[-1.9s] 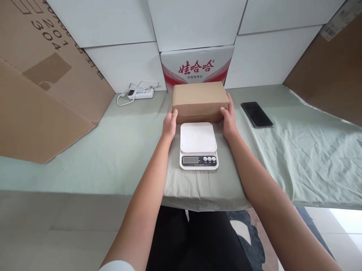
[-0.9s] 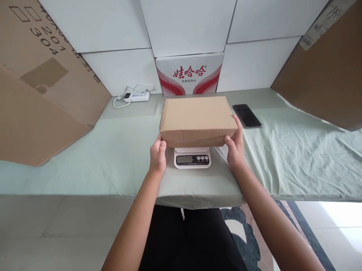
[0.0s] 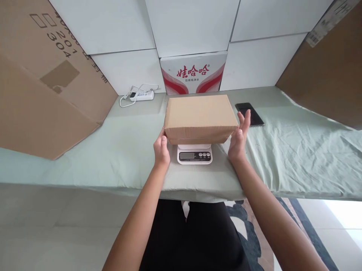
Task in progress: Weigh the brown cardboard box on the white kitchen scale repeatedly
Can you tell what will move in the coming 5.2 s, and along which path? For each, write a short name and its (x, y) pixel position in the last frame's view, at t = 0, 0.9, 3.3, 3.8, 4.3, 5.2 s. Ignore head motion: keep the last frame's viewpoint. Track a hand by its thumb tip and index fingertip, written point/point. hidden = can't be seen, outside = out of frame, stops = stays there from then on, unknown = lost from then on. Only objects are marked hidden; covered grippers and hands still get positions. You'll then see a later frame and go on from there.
small brown cardboard box: (200, 118) (197, 86) (195, 102) (195, 102) (195, 102) (199, 118)
left hand: (162, 134)/(171, 129) (158, 105)/(170, 104) unknown
right hand: (236, 133)/(246, 110) (226, 104)/(227, 80) (231, 105)/(239, 118) (232, 103)/(238, 117) (235, 100)/(223, 98) (221, 135)/(229, 111)

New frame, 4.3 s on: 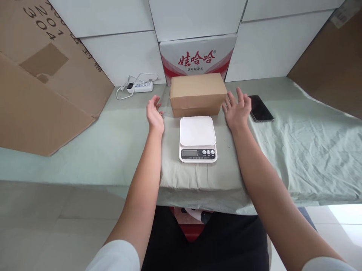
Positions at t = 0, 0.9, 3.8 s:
small brown cardboard box: (198, 94) (204, 112) (198, 94)
left hand: (146, 97)/(157, 96) (164, 134)/(170, 112) (173, 104)/(178, 98)
right hand: (244, 92)/(230, 89) (228, 132)/(237, 105) (218, 102)/(222, 85)

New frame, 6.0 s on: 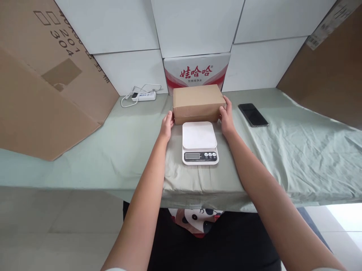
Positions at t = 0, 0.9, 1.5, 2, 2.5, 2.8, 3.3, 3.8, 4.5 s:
small brown cardboard box: (199, 103) (200, 100) (204, 120) (205, 119) (209, 98) (200, 98) (199, 104) (199, 103) (206, 116)
left hand: (170, 107)/(177, 109) (165, 108)/(176, 104) (154, 145)/(173, 128) (157, 143)/(173, 127) (153, 113)/(173, 103) (164, 101)/(175, 99) (165, 106)/(173, 105) unknown
right hand: (219, 106)/(221, 96) (220, 108)/(224, 91) (231, 138)/(237, 114) (235, 133)/(238, 111) unknown

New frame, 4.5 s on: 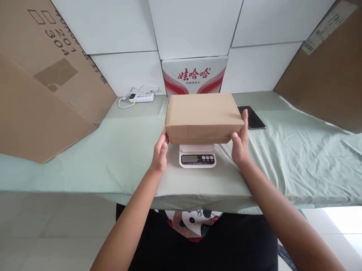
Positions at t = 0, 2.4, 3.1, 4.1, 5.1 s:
small brown cardboard box: (204, 118) (199, 105) (206, 122) (204, 92) (200, 106)
left hand: (163, 141)/(173, 124) (170, 112)/(178, 109) (165, 146)/(174, 130) (171, 112)/(173, 103) (161, 109)/(164, 108)
right hand: (230, 136)/(240, 109) (217, 112)/(216, 98) (229, 142)/(238, 117) unknown

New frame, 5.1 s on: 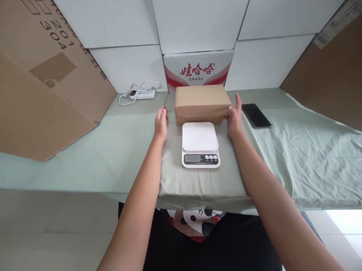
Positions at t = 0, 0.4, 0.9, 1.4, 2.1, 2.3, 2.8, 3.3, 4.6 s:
small brown cardboard box: (203, 104) (200, 100) (208, 119) (209, 121) (211, 106) (206, 92) (202, 102) (200, 103) (208, 122)
left hand: (163, 107)/(166, 106) (173, 109)/(178, 107) (170, 141)/(177, 129) (172, 141)/(177, 128) (169, 129)/(174, 115) (173, 104)/(177, 100) (176, 108)/(179, 108) (167, 108)/(168, 106) (172, 144)/(176, 130)
right hand: (228, 108)/(234, 93) (221, 108)/(223, 90) (232, 140)/(241, 111) (235, 134)/(241, 111) (245, 126)/(253, 95) (234, 98)/(238, 77) (222, 106)/(224, 90) (227, 104)/(229, 91) (242, 135)/(241, 113)

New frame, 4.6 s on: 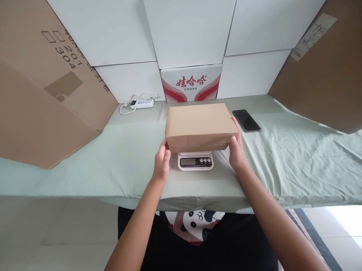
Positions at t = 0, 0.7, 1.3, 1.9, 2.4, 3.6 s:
small brown cardboard box: (201, 127) (200, 115) (194, 109) stops
left hand: (168, 148)/(173, 135) (163, 136)/(169, 125) (170, 116)/(173, 115) (166, 117)/(167, 115) (166, 118)/(168, 116) (169, 118)/(172, 115)
right hand: (231, 138)/(230, 118) (238, 128)/(236, 105) (216, 112)/(214, 99) (218, 110)/(221, 100) unknown

